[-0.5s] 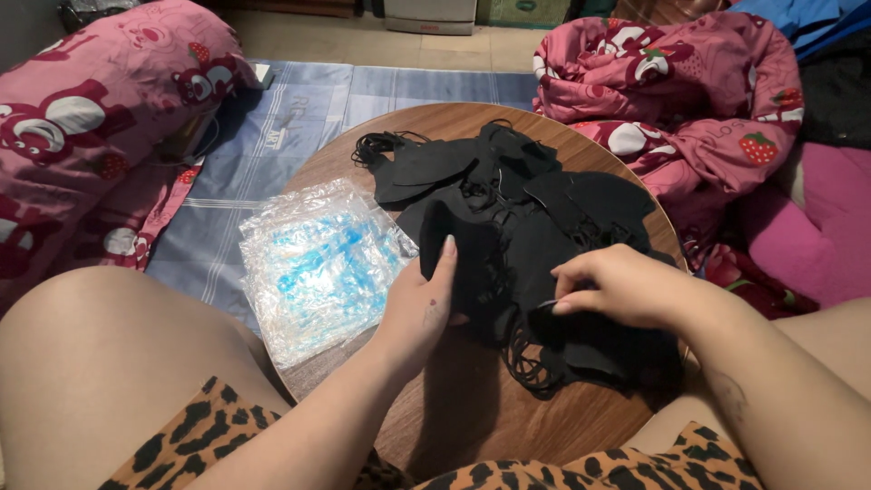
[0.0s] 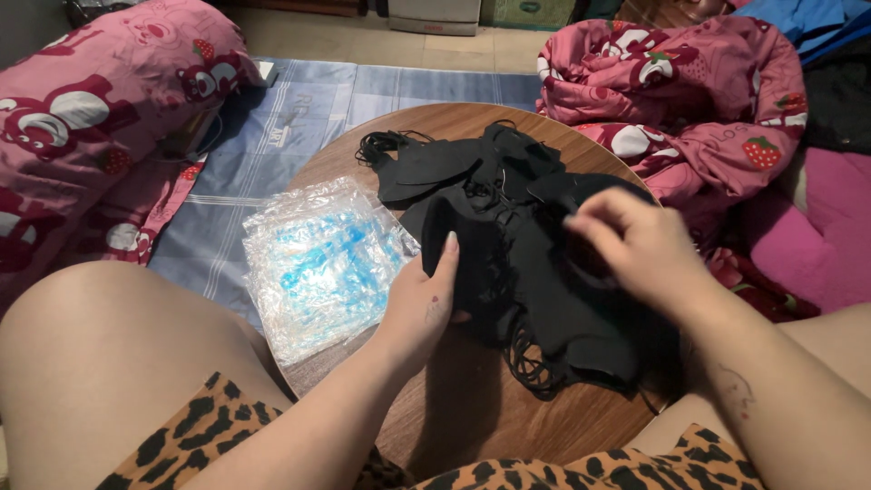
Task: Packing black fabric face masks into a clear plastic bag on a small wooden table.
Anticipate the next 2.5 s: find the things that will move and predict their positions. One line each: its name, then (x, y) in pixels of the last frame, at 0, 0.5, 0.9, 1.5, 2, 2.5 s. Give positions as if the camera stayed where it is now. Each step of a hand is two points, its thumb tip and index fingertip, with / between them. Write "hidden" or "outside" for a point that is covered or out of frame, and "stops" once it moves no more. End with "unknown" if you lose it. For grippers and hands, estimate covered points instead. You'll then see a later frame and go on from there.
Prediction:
stack of black face masks: (463, 256) (462, 250) (492, 276) (496, 281) (489, 281) (488, 282)
black fabric face mask: (596, 259) (518, 271) (512, 281) (508, 286) hidden hidden
left hand: (456, 229)/(469, 271) (496, 226)/(504, 270) (521, 256)/(516, 290) (514, 266)/(517, 301) (487, 295)/(487, 281) (490, 291)/(489, 276)
right hand: (577, 226)/(576, 217) (533, 229)/(539, 213) (514, 240)/(509, 214) (511, 251)/(507, 228) (483, 248)/(493, 223) (487, 250)/(491, 224)

